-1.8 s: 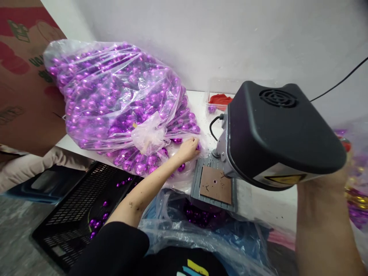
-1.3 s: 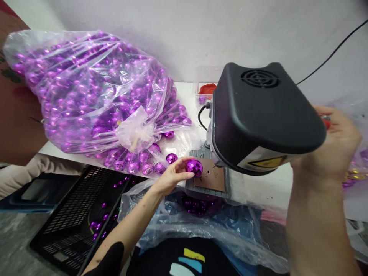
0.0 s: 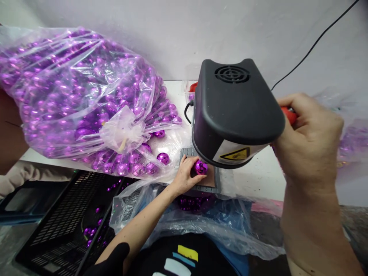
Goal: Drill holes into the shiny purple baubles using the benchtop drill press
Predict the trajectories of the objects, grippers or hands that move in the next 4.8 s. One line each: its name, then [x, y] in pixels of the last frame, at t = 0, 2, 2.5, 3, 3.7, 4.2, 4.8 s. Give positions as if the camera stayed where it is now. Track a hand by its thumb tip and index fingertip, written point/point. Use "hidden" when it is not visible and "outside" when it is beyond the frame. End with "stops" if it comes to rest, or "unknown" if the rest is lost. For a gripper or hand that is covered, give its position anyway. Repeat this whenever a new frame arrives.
shiny purple bauble: [201, 166] [196, 198] hidden hidden hidden hidden hidden
shiny purple bauble: [163, 159] [163, 159] [165, 158] [194, 165] [200, 167] stops
red drill press lever handle: [289, 116] hidden hidden hidden [294, 115] [294, 115] [278, 186]
left hand: [206, 175]/[202, 162] [196, 206]/[203, 187] [169, 158]/[166, 151] [199, 172]/[195, 160] [204, 175]/[202, 160] [207, 175]/[204, 164] [207, 175]/[203, 163]

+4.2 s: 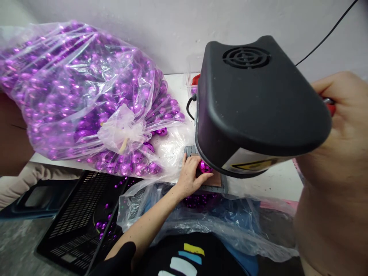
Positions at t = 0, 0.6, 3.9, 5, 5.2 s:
shiny purple bauble: hidden hidden [178, 141] [201, 163] [203, 165]
red drill press lever handle: [329, 107] [301, 195] [327, 113] [323, 110] [324, 110]
left hand: [212, 175]/[209, 163] [213, 175]/[208, 161] [181, 144]/[180, 137] [205, 171]/[202, 158] [207, 173]/[205, 160]
right hand: [289, 94]/[282, 105] [266, 176]/[266, 172] [276, 109]/[279, 104] [281, 97]/[280, 104] [278, 98]/[280, 102]

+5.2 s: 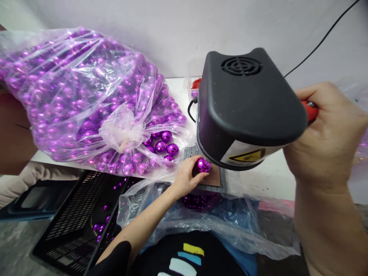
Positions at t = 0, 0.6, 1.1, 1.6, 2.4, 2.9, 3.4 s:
red drill press lever handle: [310, 112] [311, 112] [313, 111] [302, 176] [272, 195] [263, 194] [317, 156]
right hand: [271, 101]/[273, 105] [276, 102]/[275, 106] [276, 104]/[275, 106] [266, 164]/[271, 164] [254, 183]/[252, 180] [245, 180]/[244, 179] [275, 149]/[273, 145]

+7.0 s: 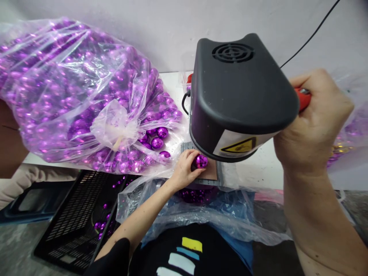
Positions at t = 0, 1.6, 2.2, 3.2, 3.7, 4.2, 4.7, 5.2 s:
shiny purple bauble: [201, 161] [203, 161] [202, 160] [194, 178] [197, 183] [199, 187] stops
red drill press lever handle: hidden [270, 185] [256, 184] [310, 99] [309, 98] [309, 99] hidden hidden
left hand: [205, 167]/[202, 155] [210, 168]/[205, 155] [209, 167]/[205, 154] [201, 187]/[195, 165] [204, 194]/[192, 187] [205, 198]/[199, 188] [204, 196]/[194, 189] [204, 193]/[200, 175]

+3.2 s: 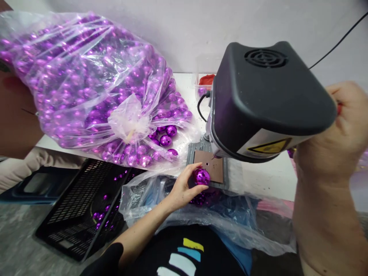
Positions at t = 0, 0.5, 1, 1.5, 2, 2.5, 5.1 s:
shiny purple bauble: [202, 178] [204, 183] [206, 187] [205, 185] [207, 186] [199, 182] [189, 197]
left hand: [208, 187]/[203, 165] [210, 195]/[198, 186] [211, 199]/[205, 188] [210, 196]/[200, 189] [210, 193]/[208, 175] [205, 193]/[199, 173] [190, 194]/[190, 186]
right hand: [312, 92]/[295, 108] [307, 91]/[296, 109] [305, 88]/[296, 109] [332, 123]/[323, 97] [213, 190]/[209, 190] [223, 199]/[231, 206] unknown

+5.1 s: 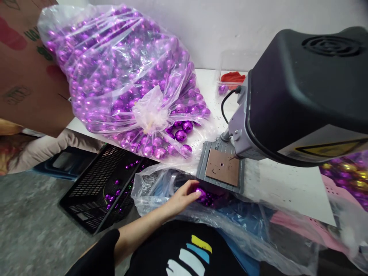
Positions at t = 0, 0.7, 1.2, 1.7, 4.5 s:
shiny purple bauble: [186, 150] [192, 142] [217, 157] [225, 163] [219, 188]
left hand: [201, 192]/[201, 184] [197, 149]/[195, 139] [218, 155]/[217, 153] [229, 169]/[227, 158] [217, 198]/[231, 179]

